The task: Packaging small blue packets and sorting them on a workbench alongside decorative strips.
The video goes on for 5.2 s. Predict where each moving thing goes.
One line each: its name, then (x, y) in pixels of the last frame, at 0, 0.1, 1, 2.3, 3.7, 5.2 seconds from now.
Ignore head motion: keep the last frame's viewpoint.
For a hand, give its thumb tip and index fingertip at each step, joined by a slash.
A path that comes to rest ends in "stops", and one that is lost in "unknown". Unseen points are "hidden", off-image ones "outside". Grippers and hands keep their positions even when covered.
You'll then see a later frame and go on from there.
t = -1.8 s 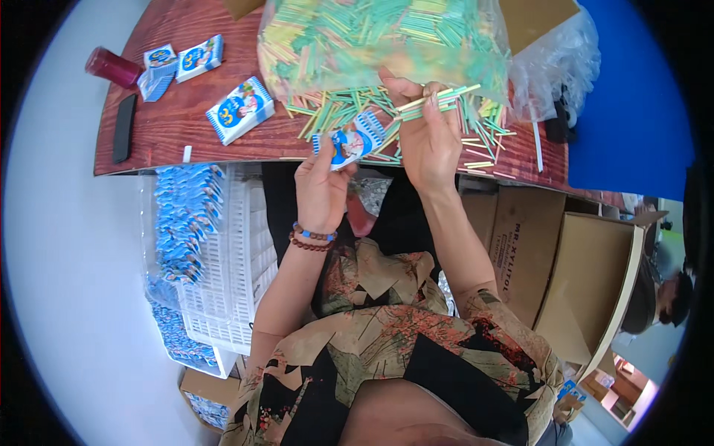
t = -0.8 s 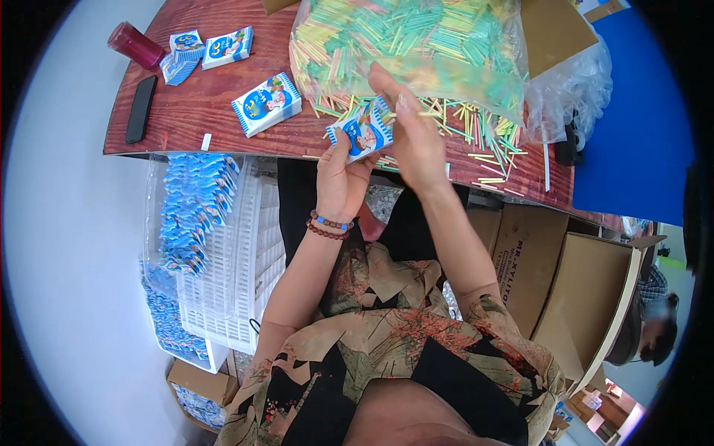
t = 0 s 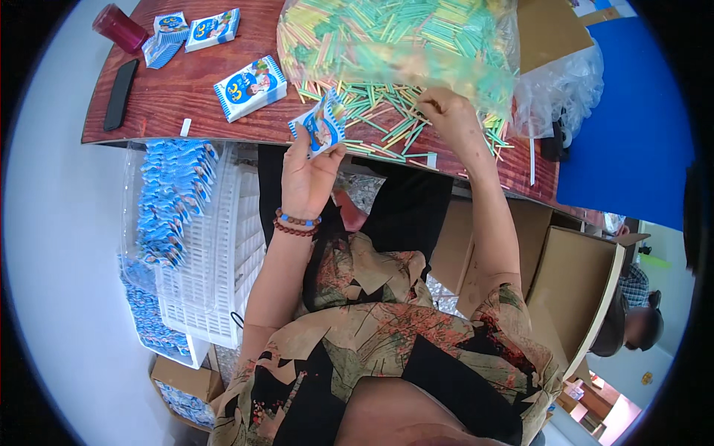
blue and white printed packet: (320, 125) (324, 125) (329, 125) (302, 107) (208, 46) (208, 46)
blue and white printed packet: (249, 86) (249, 86) (249, 86) (249, 86) (259, 85) (319, 157)
left hand: (295, 129)/(315, 117) (298, 130)/(318, 118) (300, 125)/(321, 117) (245, 132)/(234, 118) (242, 86)/(225, 88) (286, 158)/(297, 161)
right hand: (423, 103)/(422, 97) (420, 110)/(421, 104) (384, 81)/(384, 62) (313, 102)/(322, 90) (267, 74)/(264, 54) (377, 141)/(373, 144)

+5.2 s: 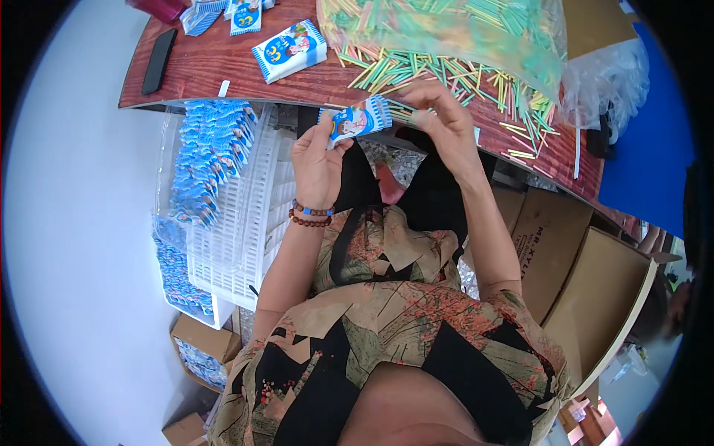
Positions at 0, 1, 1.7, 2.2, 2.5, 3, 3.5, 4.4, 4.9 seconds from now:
blue and white printed packet: (357, 120) (358, 128) (363, 128) (369, 133) (363, 131) (364, 131) (367, 133) (370, 134) (388, 104)
bunch of pastel sticks: hidden hidden hidden hidden hidden hidden (479, 52) (501, 94) (468, 78)
left hand: (323, 118)/(334, 122) (328, 124)/(339, 131) (334, 123)/(343, 129) (342, 126)/(352, 132) (337, 126)/(347, 131) (337, 126)/(346, 134) (341, 127)/(352, 134) (347, 127)/(355, 135) (352, 99)/(369, 101)
right hand: (417, 106)/(412, 109) (428, 34)/(433, 28) (428, 44)/(425, 41) (448, 50)/(443, 40) (443, 51)/(440, 41) (444, 50)/(442, 42) (471, 56)/(466, 56) (493, 93)/(494, 90) (486, 74)/(484, 63)

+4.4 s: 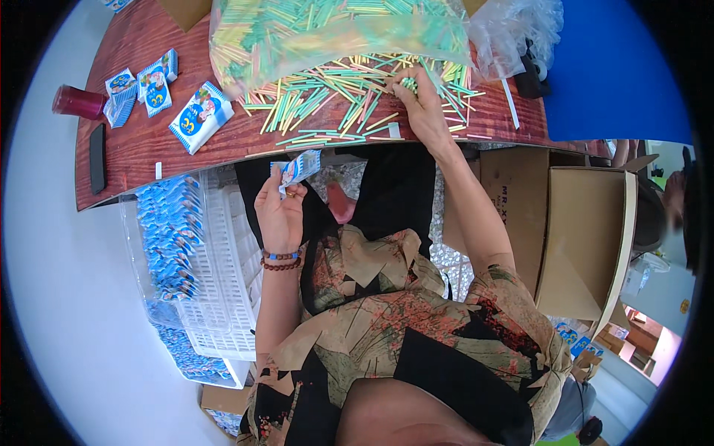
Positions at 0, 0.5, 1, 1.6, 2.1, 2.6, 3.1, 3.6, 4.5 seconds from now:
blue and white printed packet: (297, 169) (299, 138) (265, 146) (268, 146) (261, 141) (212, 138) (154, 119) (152, 100) (152, 100)
bunch of pastel sticks: (408, 81) (353, 87) (292, 128) (303, 138) (271, 126) hidden hidden hidden hidden
left hand: (274, 171)/(283, 175) (266, 146)/(282, 142) (235, 155)/(254, 147) (237, 158)/(253, 146) (238, 151)/(248, 136) (200, 158)/(207, 135) (152, 137)/(148, 130) (183, 116)/(164, 114) (178, 123)/(175, 119)
right hand: (400, 83)/(400, 80) (370, 74)/(363, 65) (307, 120)/(298, 108) (312, 131)/(314, 127) (260, 121)/(255, 111) (203, 125)/(202, 84) (158, 99)/(162, 91) (159, 58)/(158, 45) (216, 99)/(219, 97)

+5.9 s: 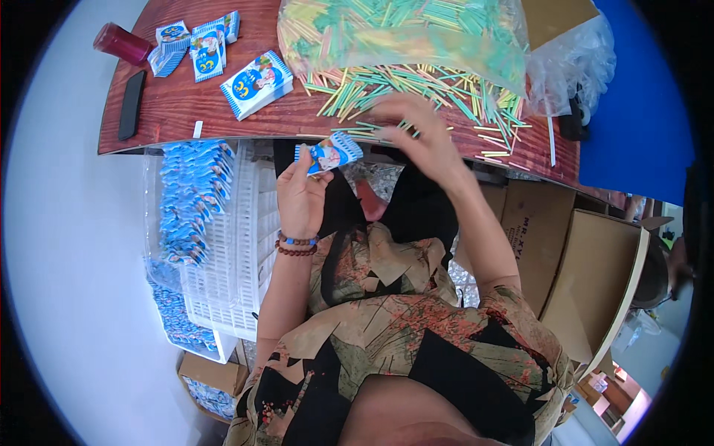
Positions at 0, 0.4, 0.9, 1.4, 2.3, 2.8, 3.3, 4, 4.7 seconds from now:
blue and white printed packet: (329, 154) (332, 152) (331, 156) (334, 158) (332, 158) (335, 158) (333, 152) (339, 140) (355, 114)
bunch of pastel sticks: hidden hidden hidden hidden (410, 69) (411, 71) (430, 71) (436, 70) (411, 76)
left hand: (302, 151)/(314, 154) (303, 150)/(316, 152) (303, 153)/(316, 154) (306, 156)/(318, 156) (308, 156)/(316, 159) (308, 156)/(318, 157) (308, 151)/(318, 152) (314, 138)/(327, 138) (327, 113)/(344, 113)
right hand: (383, 139)/(381, 110) (419, 123)/(420, 78) (410, 93)/(412, 61) (418, 82)/(420, 71) (396, 81)/(399, 79) (398, 82)/(400, 75) (413, 79)/(410, 72) (420, 70)/(405, 70) (413, 65)/(397, 62)

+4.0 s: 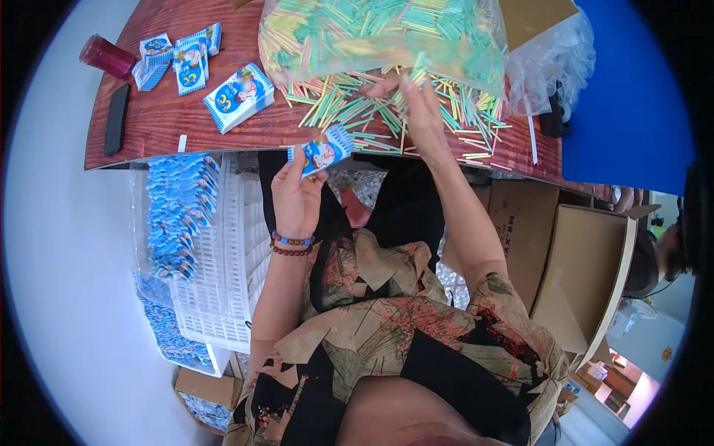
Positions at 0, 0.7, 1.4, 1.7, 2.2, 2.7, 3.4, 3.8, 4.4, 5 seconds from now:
blue and white printed packet: (321, 152) (335, 125) (317, 114) (277, 100) (198, 75) (195, 74) (189, 78) stops
blue and white printed packet: (238, 96) (238, 96) (238, 96) (238, 96) (238, 96) (238, 96) (226, 77) (261, 122) (310, 166) (310, 167)
bunch of pastel sticks: (414, 78) (389, 87) hidden hidden hidden hidden hidden hidden hidden hidden
left hand: (296, 150)/(309, 150) (308, 125)/(325, 124) (292, 117)/(310, 101) (258, 115)/(273, 91) (181, 118)/(173, 115) (214, 99)/(198, 96) (210, 86)/(201, 88) (240, 125)/(242, 117) (292, 164)/(297, 159) (282, 165)/(295, 164)
right hand: (399, 79)/(384, 80) (391, 76)/(375, 73) (336, 86)/(308, 65) (289, 98)/(287, 81) (200, 63)/(207, 55) (210, 47)/(213, 36) (258, 61)/(261, 46) (285, 106)/(287, 109) (330, 158)/(334, 158) (340, 169)/(335, 150)

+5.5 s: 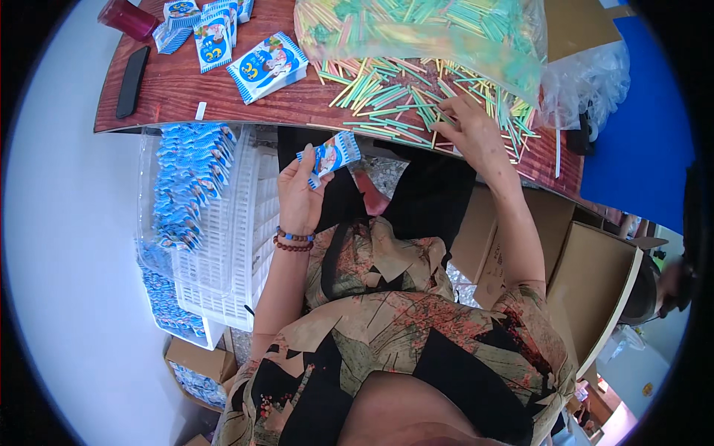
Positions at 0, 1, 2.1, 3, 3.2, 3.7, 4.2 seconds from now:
blue and white printed packet: (330, 156) (326, 153) (328, 155) (330, 154) (332, 153) (332, 151) (349, 123)
bunch of pastel sticks: hidden hidden (419, 60) (398, 80) (399, 77) (407, 77) (417, 74)
left hand: (306, 152)/(316, 153) (304, 150)/(313, 151) (307, 152)/(314, 154) (310, 151)/(319, 149) (311, 150)/(319, 148) (308, 148)/(318, 146) (319, 120)/(337, 121)
right hand: (438, 122)/(444, 107) (388, 104)/(359, 78) (400, 71)/(395, 65) (391, 82)/(391, 60) (392, 81)/(393, 63) (395, 77)/(395, 76) (440, 53)/(421, 51)

